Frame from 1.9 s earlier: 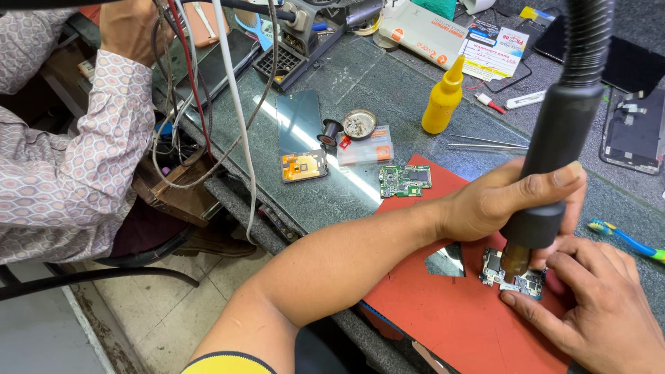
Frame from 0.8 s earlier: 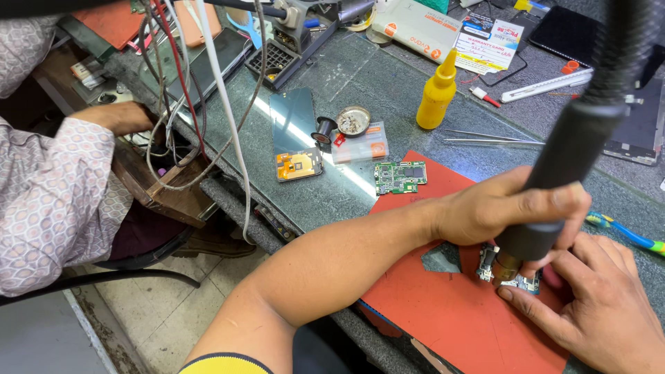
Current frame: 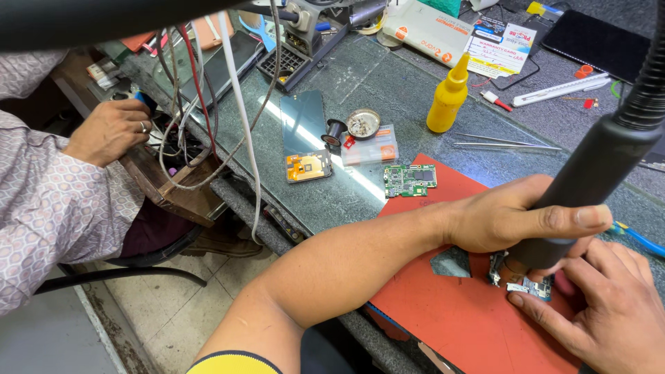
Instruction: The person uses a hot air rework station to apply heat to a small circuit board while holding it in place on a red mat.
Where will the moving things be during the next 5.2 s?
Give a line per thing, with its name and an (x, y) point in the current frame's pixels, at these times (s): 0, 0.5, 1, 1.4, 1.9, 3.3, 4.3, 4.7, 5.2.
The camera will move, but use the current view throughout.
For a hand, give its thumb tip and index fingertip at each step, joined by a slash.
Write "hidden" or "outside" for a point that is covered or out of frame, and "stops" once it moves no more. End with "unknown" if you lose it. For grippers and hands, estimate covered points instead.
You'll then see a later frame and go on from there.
black hot air gun with hose: (582, 187) (569, 182) (574, 190) (568, 196) (569, 190) (581, 203) (567, 193) (542, 165) (556, 188)
left hand: (590, 215)/(568, 256) (594, 211)/(581, 236) (611, 220)/(591, 240) (610, 236)/(567, 249) (605, 221)/(589, 238) (604, 236)/(561, 261) (594, 226)/(575, 247) (575, 194)/(562, 231) (583, 226)/(561, 246)
right hand: (516, 297)/(545, 278) (520, 299)/(546, 264) (527, 301)/(546, 262) (524, 300)/(541, 262) (519, 300)/(535, 259) (522, 298)/(539, 261) (517, 305)/(540, 270) (522, 312)/(544, 271) (521, 309)/(540, 266)

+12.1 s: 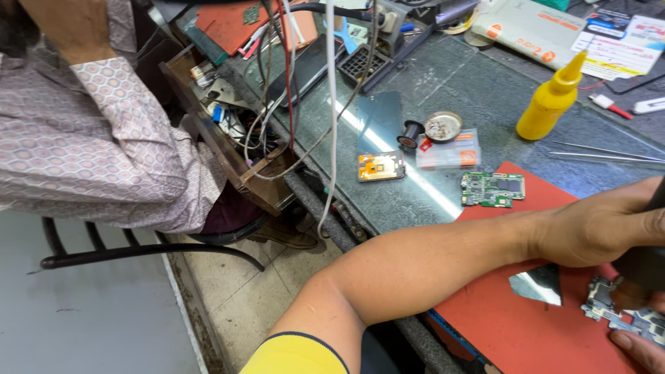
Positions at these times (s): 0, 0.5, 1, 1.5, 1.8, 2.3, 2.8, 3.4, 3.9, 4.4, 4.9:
black hot air gun with hose: (650, 244) outside outside outside (663, 173) (646, 177) outside outside outside (664, 188) (650, 181)
left hand: outside outside outside outside outside outside/(663, 261) outside outside outside/(655, 293) outside/(658, 261) outside/(645, 260)
right hand: (590, 328)/(621, 285) (606, 332)/(636, 287) (601, 331)/(631, 294) (607, 333)/(626, 294) (600, 334)/(630, 285) (607, 345)/(638, 298) (613, 343)/(647, 297) (622, 353)/(652, 309) (614, 351)/(646, 305) (624, 353)/(650, 304) (618, 351)/(646, 304)

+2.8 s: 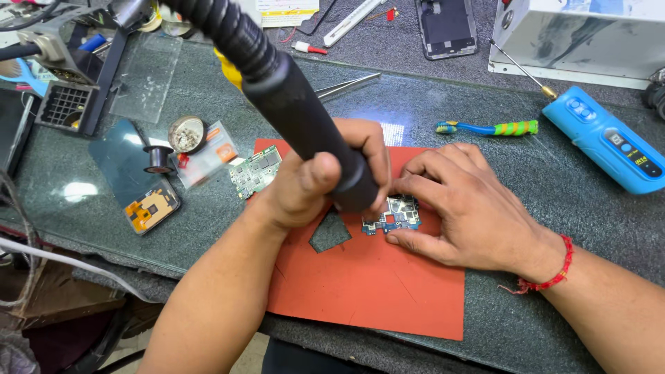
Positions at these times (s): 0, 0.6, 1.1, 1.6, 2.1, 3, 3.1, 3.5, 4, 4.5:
black hot air gun with hose: (308, 130) (300, 134) (325, 161) (295, 128) (284, 127) (314, 139) (297, 126) (303, 111) (336, 127) (296, 142)
left hand: (317, 165)/(373, 182) (307, 164)/(368, 181) (324, 193)/(373, 199) (295, 157)/(363, 172) (282, 153)/(356, 176) (317, 168)/(371, 180) (313, 161)/(367, 172) (309, 138)/(370, 164) (336, 151)/(374, 182) (298, 156)/(356, 181)
right hand: (393, 241)/(393, 193) (400, 246)/(399, 199) (396, 247)/(396, 199) (400, 245)/(396, 197) (398, 245)/(396, 198) (399, 246)/(399, 198) (400, 246)/(399, 198) (403, 240)/(403, 193) (408, 227)/(404, 187) (408, 224)/(405, 186)

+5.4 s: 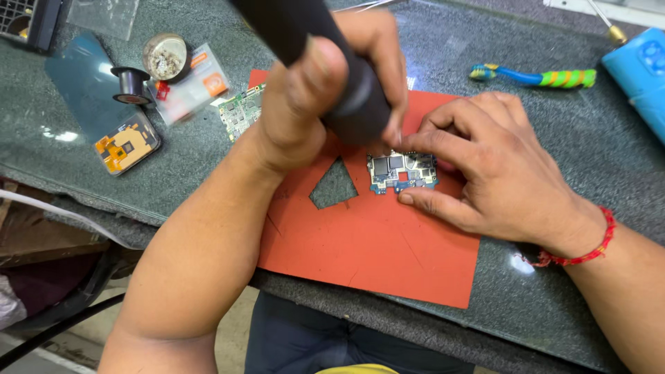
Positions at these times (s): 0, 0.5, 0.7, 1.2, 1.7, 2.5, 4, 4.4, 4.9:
black hot air gun with hose: (317, 52) (314, 57) (332, 62) (315, 63) (322, 77) (331, 81) (321, 70) (300, 46) (297, 46)
left hand: (313, 68)/(390, 107) (326, 84)/(384, 116) (340, 93)/(387, 127) (306, 80)/(379, 127) (305, 82)/(377, 130) (325, 98)/(377, 136) (309, 87)/(389, 119) (329, 81)/(390, 112) (329, 89)/(385, 118)

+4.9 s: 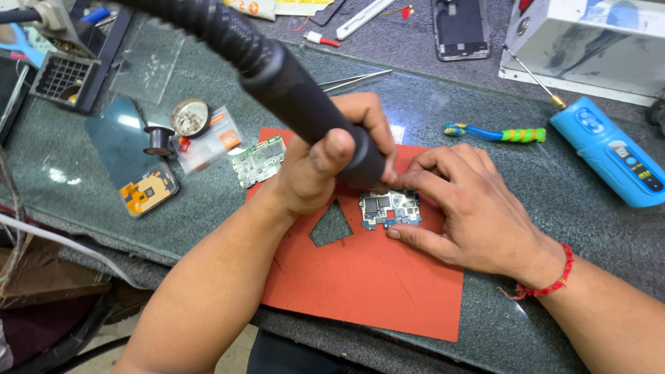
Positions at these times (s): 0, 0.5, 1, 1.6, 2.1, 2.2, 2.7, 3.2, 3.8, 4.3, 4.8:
black hot air gun with hose: (314, 114) (312, 117) (330, 125) (295, 121) (276, 190) (263, 213) (253, 231) (256, 244) (264, 250) (261, 252) (269, 258)
left hand: (339, 147)/(378, 166) (329, 147)/(375, 168) (346, 157)/(379, 177) (314, 159)/(366, 162) (292, 194)/(342, 188) (268, 225)/(328, 197) (242, 254)/(320, 211) (262, 278)/(321, 214) (275, 283)/(325, 212) (258, 289)/(325, 223) (263, 300)/(332, 229)
right hand: (395, 237)/(398, 186) (395, 236)/(397, 185) (394, 235)/(399, 185) (393, 235)/(394, 186) (399, 250)/(397, 201) (402, 257)/(397, 207) (396, 258)/(395, 207) stops

